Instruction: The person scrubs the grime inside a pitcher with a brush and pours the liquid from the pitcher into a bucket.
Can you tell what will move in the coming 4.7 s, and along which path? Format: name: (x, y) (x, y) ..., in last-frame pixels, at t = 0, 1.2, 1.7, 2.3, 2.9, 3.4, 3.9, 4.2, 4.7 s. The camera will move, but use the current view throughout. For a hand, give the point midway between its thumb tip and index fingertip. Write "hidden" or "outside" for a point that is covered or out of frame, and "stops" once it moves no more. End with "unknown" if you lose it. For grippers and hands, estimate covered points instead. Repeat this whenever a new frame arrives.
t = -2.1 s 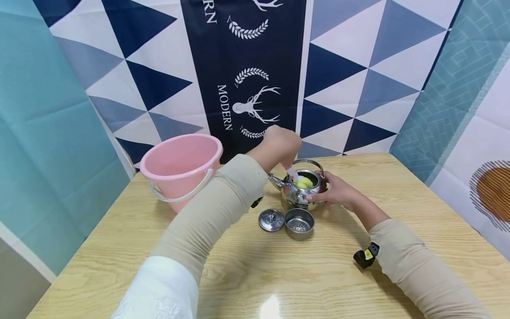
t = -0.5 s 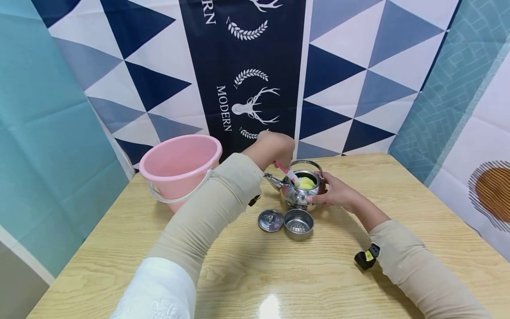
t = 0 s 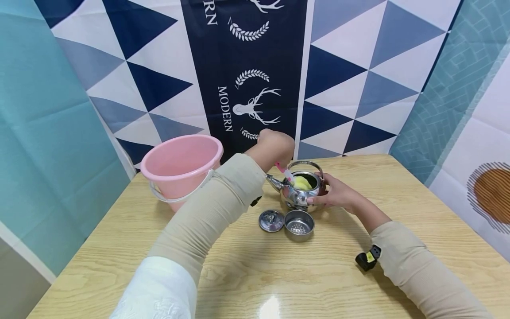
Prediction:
yellow sponge brush with pink handle: (289, 176) (290, 176) (290, 176) (295, 177) (291, 178) (292, 175) (300, 179) (293, 179) (290, 176)
left hand: (287, 165) (288, 163) (289, 162) (293, 172) (293, 170) (296, 163) (302, 171) (296, 168) (295, 161)

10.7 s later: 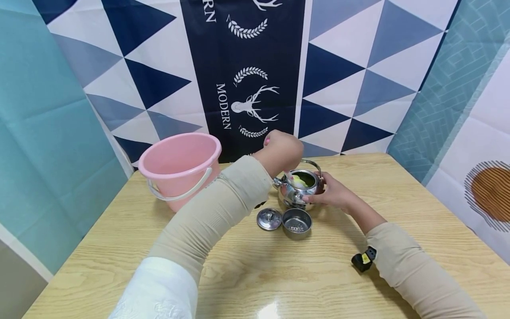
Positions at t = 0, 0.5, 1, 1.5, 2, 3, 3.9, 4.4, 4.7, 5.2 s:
yellow sponge brush with pink handle: (291, 179) (291, 176) (301, 179) (290, 178) (289, 172) (291, 180) (297, 176) (296, 180) (288, 179) (290, 174)
left hand: (295, 163) (297, 158) (306, 165) (292, 167) (288, 160) (290, 168) (299, 161) (295, 171) (287, 169) (289, 167)

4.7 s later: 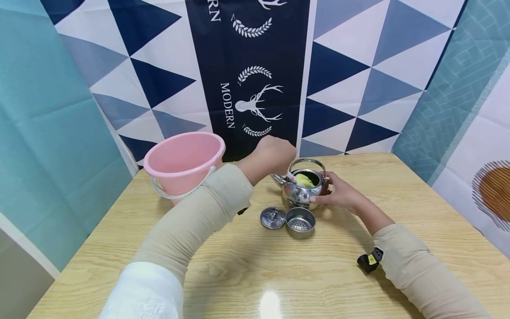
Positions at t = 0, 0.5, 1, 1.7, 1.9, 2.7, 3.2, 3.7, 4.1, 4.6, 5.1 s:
yellow sponge brush with pink handle: (292, 178) (294, 173) (298, 179) (295, 175) (298, 175) (296, 177) (296, 176) (296, 173) (296, 172) (299, 170) (295, 167)
left hand: (290, 168) (293, 166) (298, 171) (295, 161) (298, 163) (297, 164) (296, 163) (296, 160) (297, 159) (300, 156) (295, 154)

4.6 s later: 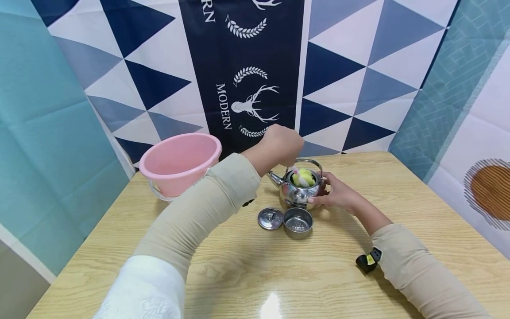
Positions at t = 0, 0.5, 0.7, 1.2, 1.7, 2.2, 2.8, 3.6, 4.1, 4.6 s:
yellow sponge brush with pink handle: (296, 171) (292, 168) (290, 168) (290, 166) (288, 166) (286, 165) (277, 172) (270, 183) (266, 187) (264, 186)
left hand: (296, 157) (291, 155) (287, 154) (287, 152) (285, 152) (282, 153) (268, 168) (259, 190) stops

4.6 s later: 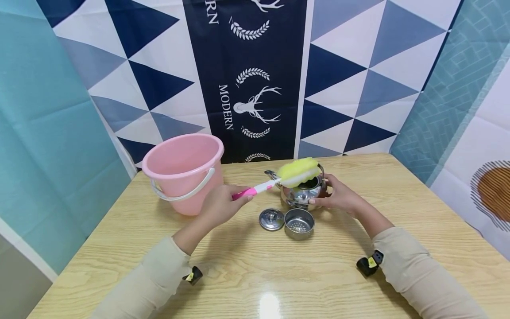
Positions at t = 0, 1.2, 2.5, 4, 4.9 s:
yellow sponge brush with pink handle: (265, 186) (226, 200) (213, 217) (213, 224) (216, 218)
left hand: (260, 194) (218, 216) (208, 230) (212, 232) (247, 196)

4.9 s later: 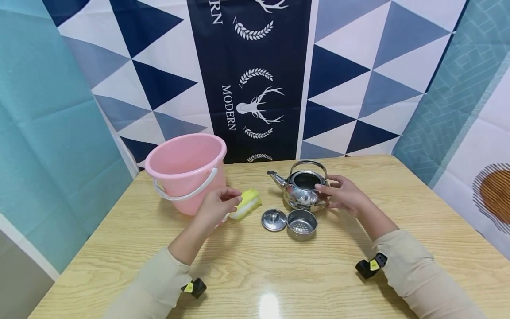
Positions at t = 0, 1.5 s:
left hand: (250, 197) (285, 185)

